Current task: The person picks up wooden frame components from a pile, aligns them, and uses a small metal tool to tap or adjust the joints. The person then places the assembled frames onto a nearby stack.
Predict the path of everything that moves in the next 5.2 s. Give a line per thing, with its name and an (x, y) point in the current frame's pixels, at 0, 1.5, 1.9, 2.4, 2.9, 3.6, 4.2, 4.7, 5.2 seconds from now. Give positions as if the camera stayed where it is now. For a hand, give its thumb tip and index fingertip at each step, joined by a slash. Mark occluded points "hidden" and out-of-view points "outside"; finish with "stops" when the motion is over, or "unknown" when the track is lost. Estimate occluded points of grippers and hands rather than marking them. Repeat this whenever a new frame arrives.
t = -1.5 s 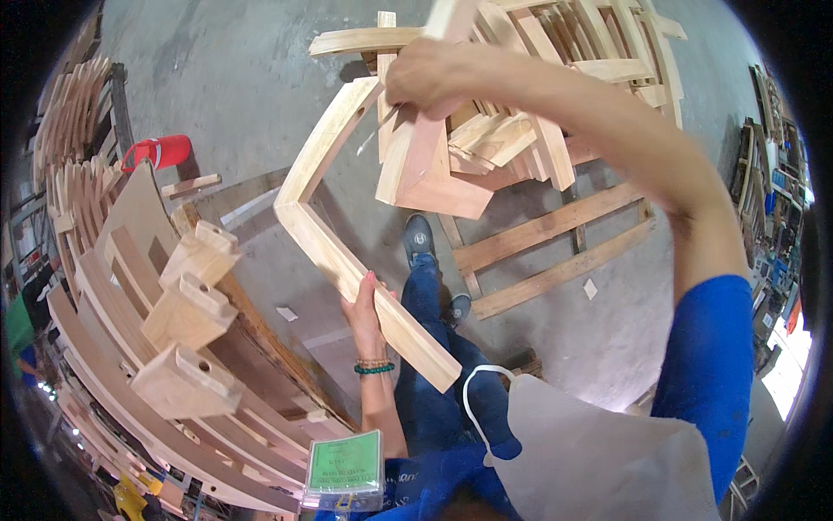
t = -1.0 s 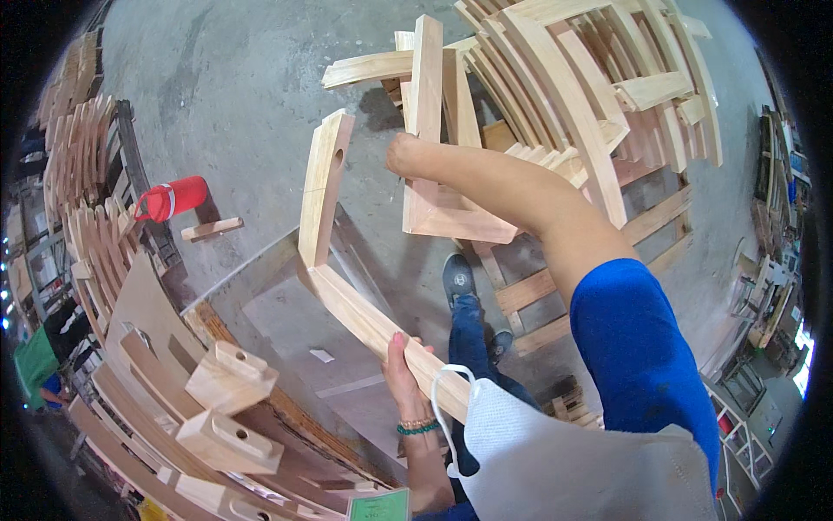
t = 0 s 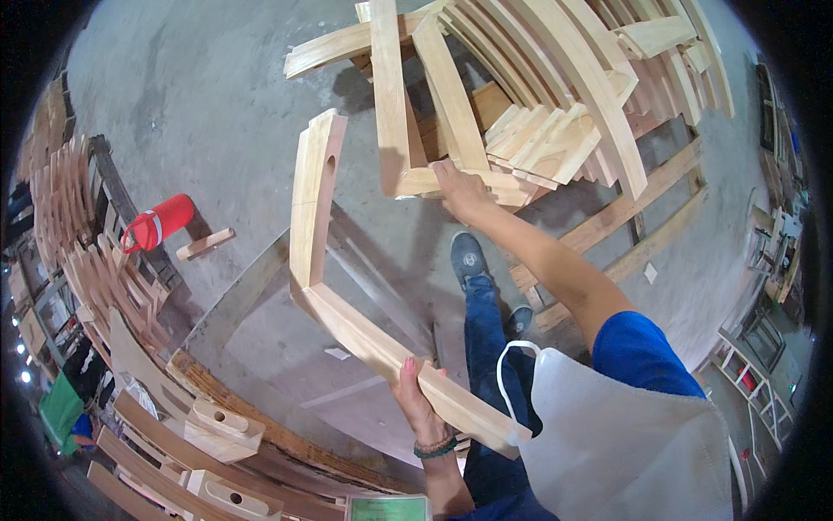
L-shaped wooden frame piece: (392, 117) (411, 132) (393, 116) stops
L-shaped wooden frame piece: (354, 328) (367, 284) (327, 250) (429, 86) (439, 80) (450, 89) stops
L-shaped wooden frame piece: hidden hidden hidden hidden hidden hidden outside outside (695, 513)
small metal blade tool: hidden (432, 198) (499, 271) hidden hidden (568, 340) (590, 353) (623, 360) hidden
left hand: (404, 359)/(408, 356) (429, 320)/(418, 317) (408, 306)/(384, 296) (463, 169)/(418, 118) (464, 117)/(424, 97) (512, 190)/(466, 175) outside outside unknown
right hand: (454, 189)/(444, 169) (465, 196)/(460, 165) (516, 285)/(513, 274) (553, 331)/(554, 326) (557, 348)/(556, 345) (566, 356)/(562, 352) (584, 368)/(582, 362) (621, 382)/(621, 367) (760, 442)/(772, 427)

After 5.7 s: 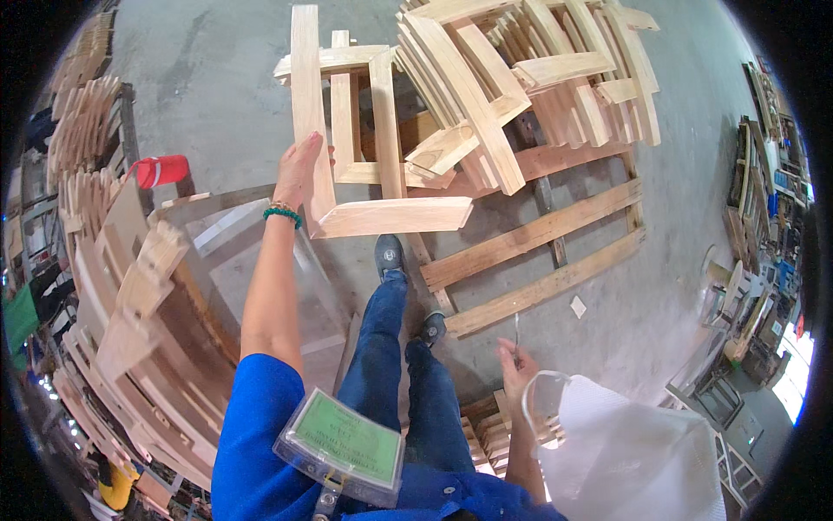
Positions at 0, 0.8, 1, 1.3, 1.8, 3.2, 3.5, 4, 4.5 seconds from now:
L-shaped wooden frame piece: (308, 124) (336, 113) (336, 112) (338, 110) (345, 108) (333, 118) stops
L-shaped wooden frame piece: (127, 409) (127, 409) (127, 409) (127, 409) (127, 409) (127, 409) (135, 397) (312, 364) (460, 348)
small metal blade tool: (517, 339) (474, 344) (472, 345) (471, 351) hidden (479, 344) (484, 341) (485, 427) (494, 277)
left hand: (322, 131)/(326, 137) (350, 133)/(335, 127) (349, 142)/(335, 133) (346, 149)/(335, 133) (353, 133)/(324, 117) (164, 401)/(137, 409) (168, 418)/(150, 412) (302, 426)/(302, 359) (415, 355)/(427, 299)
right hand: (505, 350)/(503, 343) (464, 353)/(464, 349) (464, 353)/(463, 351) (460, 360)/(458, 357) (456, 354)/(455, 355) (474, 356)/(470, 353) (478, 355)/(477, 350) (553, 386)/(559, 373) (536, 259)/(547, 252)

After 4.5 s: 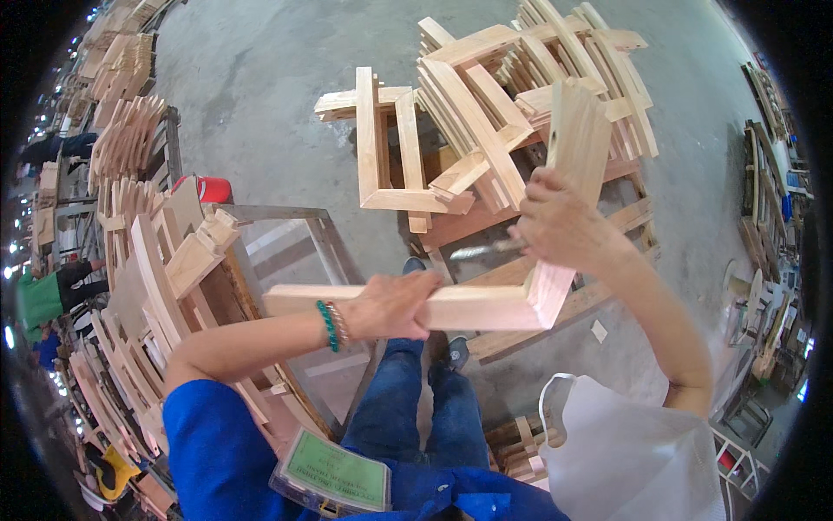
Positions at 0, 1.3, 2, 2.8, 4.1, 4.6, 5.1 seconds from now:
L-shaped wooden frame piece: (462, 309) (407, 132) (401, 140) stops
L-shaped wooden frame piece: (156, 287) (156, 287) (156, 287) (323, 248) (353, 146) (358, 140) (359, 139)
small metal blade tool: (488, 249) hidden (504, 350) (618, 355) (488, 235) (482, 224) (478, 227)
left hand: (427, 332)/(438, 285) (422, 156)/(407, 147) (310, 278)/(306, 275) (243, 328)/(210, 271) (369, 163)/(351, 163) (373, 156)/(358, 154) (373, 151)/(359, 150)
right hand: (522, 233)/(528, 223) (496, 330)/(492, 333) (492, 348)/(486, 350) (598, 336)/(590, 316) (482, 238)/(474, 246) (465, 218)/(463, 225) (465, 219)/(461, 226)

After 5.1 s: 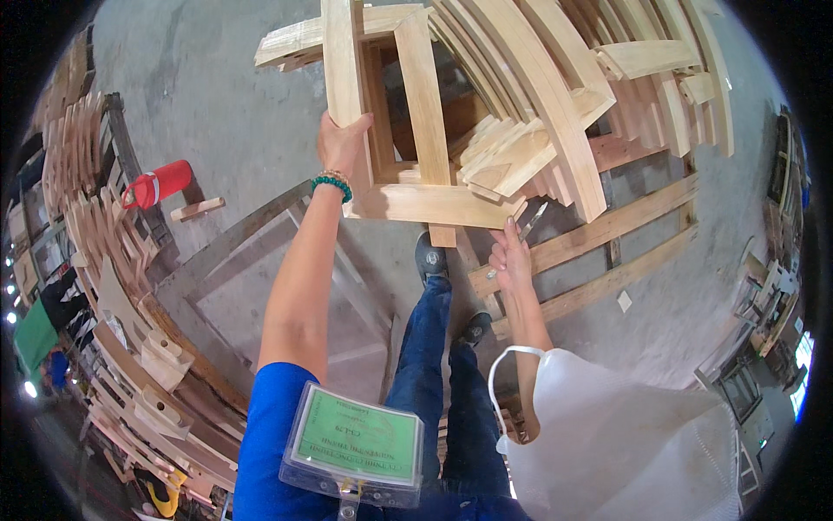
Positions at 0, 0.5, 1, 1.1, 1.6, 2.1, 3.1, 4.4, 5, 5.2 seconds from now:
L-shaped wooden frame piece: (345, 91) (326, 95) (343, 126) stops
L-shaped wooden frame piece: (187, 459) (187, 459) (187, 459) (192, 446) (179, 516) (341, 166) (422, 89) (412, 101) stops
small metal blade tool: (528, 227) (526, 229) (544, 346) (544, 348) (547, 352) (548, 365) (524, 371) (480, 434) (477, 424) (477, 422)
left hand: (370, 113)/(348, 111) (376, 141)/(341, 129) (220, 454)/(198, 457) (221, 450)/(200, 447) outside/(175, 472) (401, 219)/(330, 147) (437, 130)/(401, 116) (476, 391)/(468, 372) (346, 504)/(347, 493) (240, 475)/(217, 455)
right hand: (513, 216)/(504, 219) (511, 239)/(504, 233) (527, 351)/(525, 348) (529, 353)/(527, 347) (533, 359)/(528, 352) (535, 377)/(529, 369) (509, 377)/(503, 371) (486, 425)/(471, 421) (480, 420)/(466, 418) (477, 420)/(462, 419)

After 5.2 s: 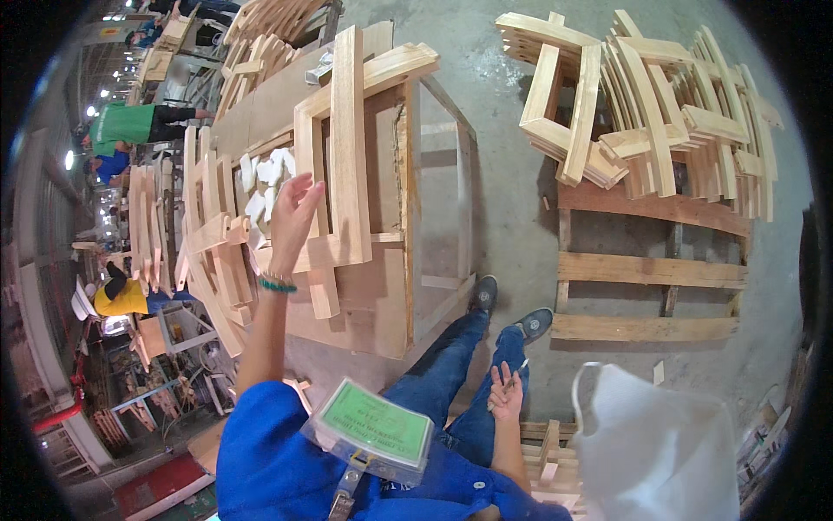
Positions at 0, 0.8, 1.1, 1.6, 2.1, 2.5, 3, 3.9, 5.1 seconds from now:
L-shaped wooden frame piece: (348, 156) (176, 54) (500, 42) (535, 65) (553, 55) (554, 55) (541, 76) stops
small metal blade tool: (517, 371) (541, 364) (634, 278) (638, 187) (629, 191) (628, 188) (581, 386) hidden hidden
right hand: (518, 370)/(505, 360) (535, 359)/(525, 351) (629, 275)/(612, 264) (630, 179)/(627, 188) (621, 174)/(616, 187) (621, 173)/(615, 184) (563, 372)/(561, 376) unknown

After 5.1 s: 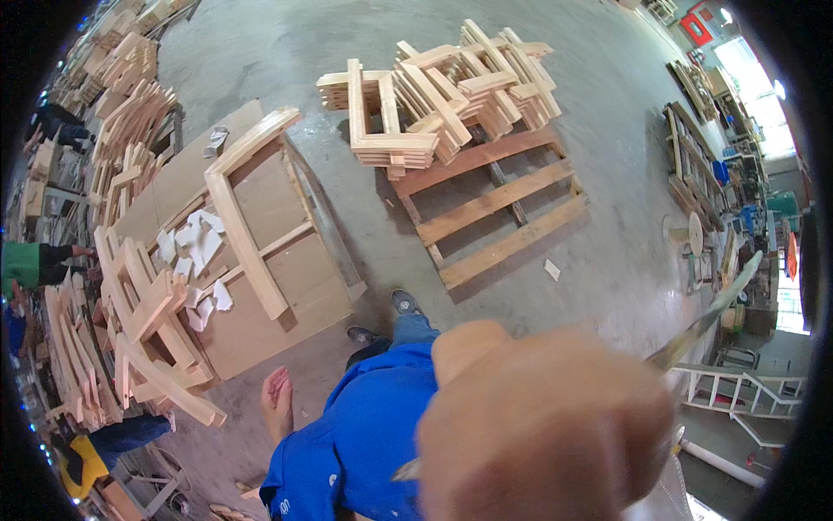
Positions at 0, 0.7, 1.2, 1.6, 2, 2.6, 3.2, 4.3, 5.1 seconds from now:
L-shaped wooden frame piece: hidden hidden (53, 372) (53, 372) (53, 372) (52, 377) hidden (57, 372) (81, 355)
small metal blade tool: (696, 332) (298, 213) (227, 354) (213, 358) (195, 348) (233, 339) hidden (132, 421) (133, 404)
left hand: (287, 381)/(282, 368) (310, 437)/(301, 434) (290, 478)/(287, 477) (233, 481)/(228, 478) (175, 461)/(180, 456) (72, 368)/(62, 370) (41, 355)/(34, 353) (48, 362)/(49, 347) (83, 338)/(88, 329)
right hand: outside (303, 229)/(291, 231) (223, 358)/(221, 360) (205, 357)/(208, 363) (186, 342)/(186, 341) (227, 338)/(225, 327) (221, 391)/(223, 396) (126, 428)/(127, 403) (138, 418)/(135, 403)

